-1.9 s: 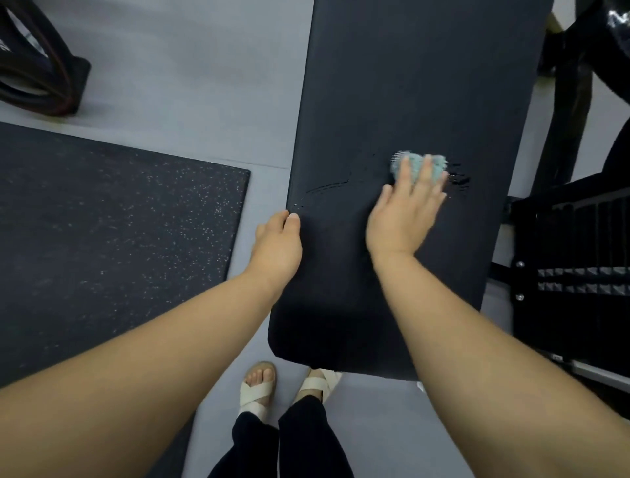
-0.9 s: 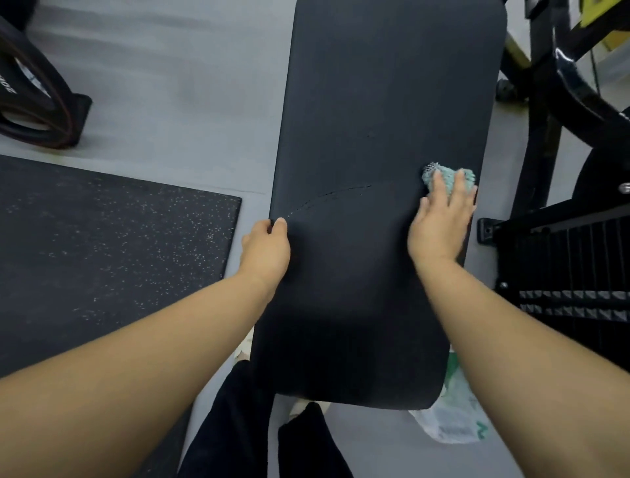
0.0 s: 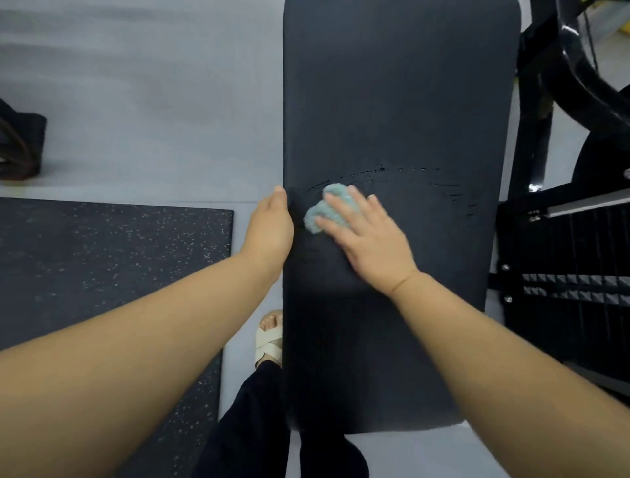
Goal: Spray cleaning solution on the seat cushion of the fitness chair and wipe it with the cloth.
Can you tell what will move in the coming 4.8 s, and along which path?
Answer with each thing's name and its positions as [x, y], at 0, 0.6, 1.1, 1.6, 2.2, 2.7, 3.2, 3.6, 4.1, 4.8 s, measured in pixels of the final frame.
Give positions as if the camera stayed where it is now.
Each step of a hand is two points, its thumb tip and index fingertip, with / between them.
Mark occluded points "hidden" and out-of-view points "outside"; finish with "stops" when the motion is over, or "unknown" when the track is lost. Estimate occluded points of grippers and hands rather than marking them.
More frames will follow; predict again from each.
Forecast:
light teal cleaning cloth: [330, 209] [316, 155] [302, 160] [316, 191] [322, 143] [324, 95] [334, 29] [369, 24] [339, 70] [424, 24]
left hand: [284, 188]/[294, 199] [267, 175]/[292, 182] [263, 157]/[285, 164] [273, 110]/[288, 131] [284, 78]/[297, 88] [283, 62]/[295, 73] [299, 60]/[278, 50] [305, 69]/[288, 54] [281, 69]/[291, 59] [304, 77]/[304, 68]
right hand: [347, 229]/[323, 208] [319, 185]/[305, 151] [308, 185]/[287, 154] [322, 217]/[299, 185] [323, 167]/[306, 138] [315, 129]/[302, 94] [327, 64]/[320, 32] [356, 53]/[359, 18] [332, 97]/[329, 68] [394, 46]/[418, 17]

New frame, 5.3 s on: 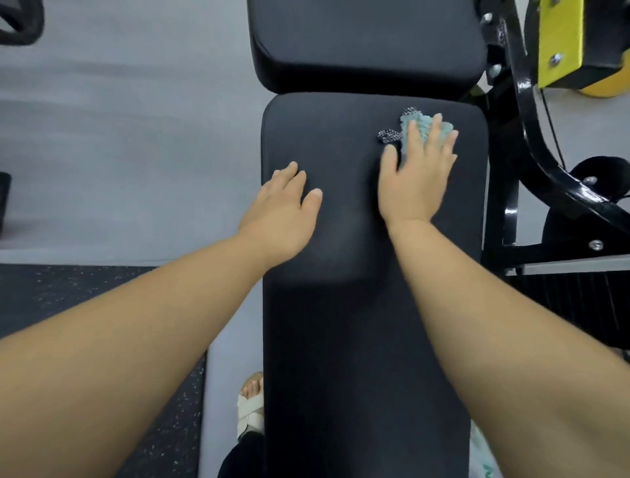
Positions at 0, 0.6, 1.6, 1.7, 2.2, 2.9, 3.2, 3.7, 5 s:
light teal cleaning cloth: [423, 131] [393, 101] [412, 223] [363, 253] [365, 288] [415, 173] [320, 144] [325, 89] [293, 86]
left hand: [314, 185]/[302, 166] [343, 207]/[301, 164] [356, 289]/[345, 252] [357, 293]/[345, 253] [347, 292]/[347, 251] [300, 220]/[294, 166] [294, 216]/[292, 166] [299, 224]/[294, 170] [279, 212]/[285, 174]
right hand: [392, 145]/[412, 123] [377, 120]/[374, 106] [391, 243]/[394, 215] [346, 281]/[339, 254] [350, 323]/[345, 291] [410, 202]/[404, 169] [320, 180]/[310, 140] [325, 101]/[327, 95] [303, 84]/[300, 75]

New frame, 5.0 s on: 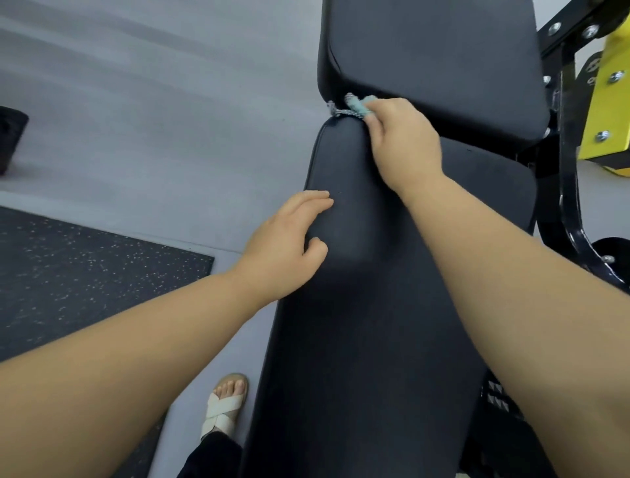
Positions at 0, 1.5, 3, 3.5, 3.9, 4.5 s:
light teal cleaning cloth: [356, 106] [327, 176] [321, 223] [303, 296] [273, 428] outside
left hand: [318, 233]/[331, 195] [319, 137]/[319, 147] [293, 181]/[301, 202] [278, 261]/[288, 276] [252, 392]/[261, 412] [235, 456]/outside
right hand: [368, 108]/[365, 98] [352, 211]/[368, 174] [352, 214]/[364, 176] [349, 247]/[354, 214] [342, 356]/[357, 316] [342, 358]/[357, 321]

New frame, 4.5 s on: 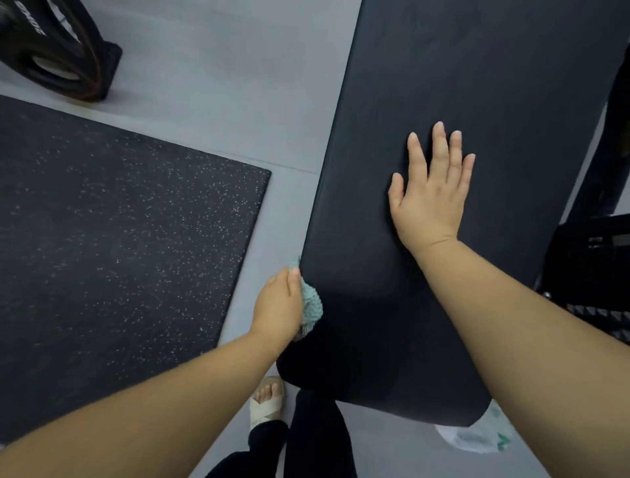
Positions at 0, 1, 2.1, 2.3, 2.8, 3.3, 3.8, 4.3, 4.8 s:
light teal cleaning cloth: [308, 306] [303, 337] [316, 368] [309, 366] [353, 410] [373, 412] [404, 396] [452, 413] [464, 393]
left hand: [291, 264]/[298, 284] [282, 307]/[292, 307] [285, 369]/[279, 350] [276, 369]/[270, 352] [342, 403]/[348, 400] [341, 410]/[331, 416] [368, 394]/[378, 355] [391, 373]/[391, 342] [408, 371]/[424, 338]
right hand: [398, 175]/[416, 138] [362, 290]/[382, 254] [346, 351]/[360, 316] [347, 349]/[362, 314] [367, 403]/[327, 399] [390, 395]/[373, 394] [420, 405]/[409, 392] [478, 409]/[466, 395] [504, 384]/[490, 383]

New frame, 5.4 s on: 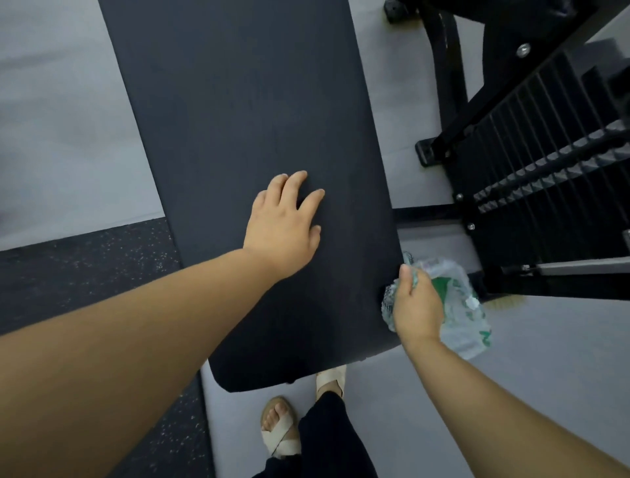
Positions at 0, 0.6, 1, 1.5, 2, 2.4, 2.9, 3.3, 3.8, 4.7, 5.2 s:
light teal cleaning cloth: [394, 301] [381, 232] [362, 152] [345, 73] [338, 36] [348, 57] outside outside outside outside outside
left hand: [318, 219]/[317, 182] [315, 201]/[305, 148] [301, 190]/[290, 157] [282, 103]/[280, 68] [255, 30]/outside [247, 3]/outside [244, 4]/outside [246, 2]/outside outside outside outside
right hand: [408, 264]/[402, 273] [387, 189]/[385, 198] [367, 111]/[370, 128] [353, 17]/[354, 48] outside/[339, 11] [347, 6]/[346, 38] outside outside outside outside outside

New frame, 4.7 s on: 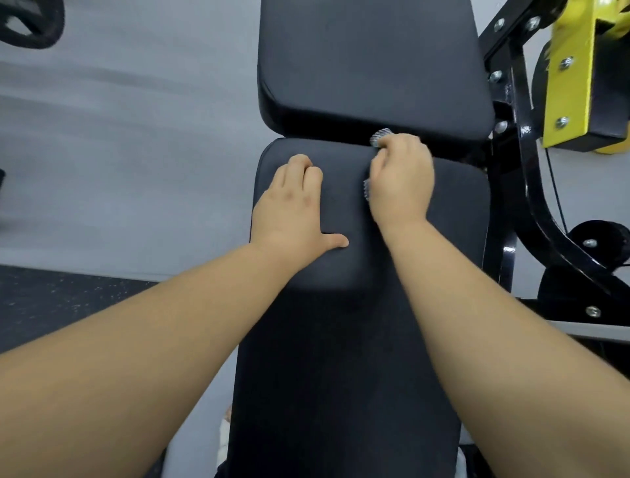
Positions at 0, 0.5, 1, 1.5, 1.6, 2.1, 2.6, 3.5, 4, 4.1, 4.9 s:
light teal cleaning cloth: [376, 158] [409, 162] [368, 242] [365, 180] [354, 168] [413, 166] [441, 172] [368, 307] [280, 317] [361, 258] [279, 309]
left hand: [352, 233]/[318, 175] [291, 222]/[297, 206] [288, 197]/[298, 173] [276, 229]/[279, 194] [262, 226]/[266, 196] [280, 234]/[271, 209] [343, 258]/[337, 229] [289, 335]/[280, 303] [239, 331]/[241, 302] [237, 332]/[245, 302] [219, 325]/[234, 316]
right hand: [386, 154]/[381, 146] [375, 200]/[380, 175] [365, 234]/[351, 213] [345, 187]/[376, 155] [343, 185]/[357, 153] [410, 181]/[415, 160] [443, 189]/[440, 165] [383, 316]/[369, 294] [304, 320]/[276, 301] [370, 276]/[359, 245] [289, 326]/[274, 301]

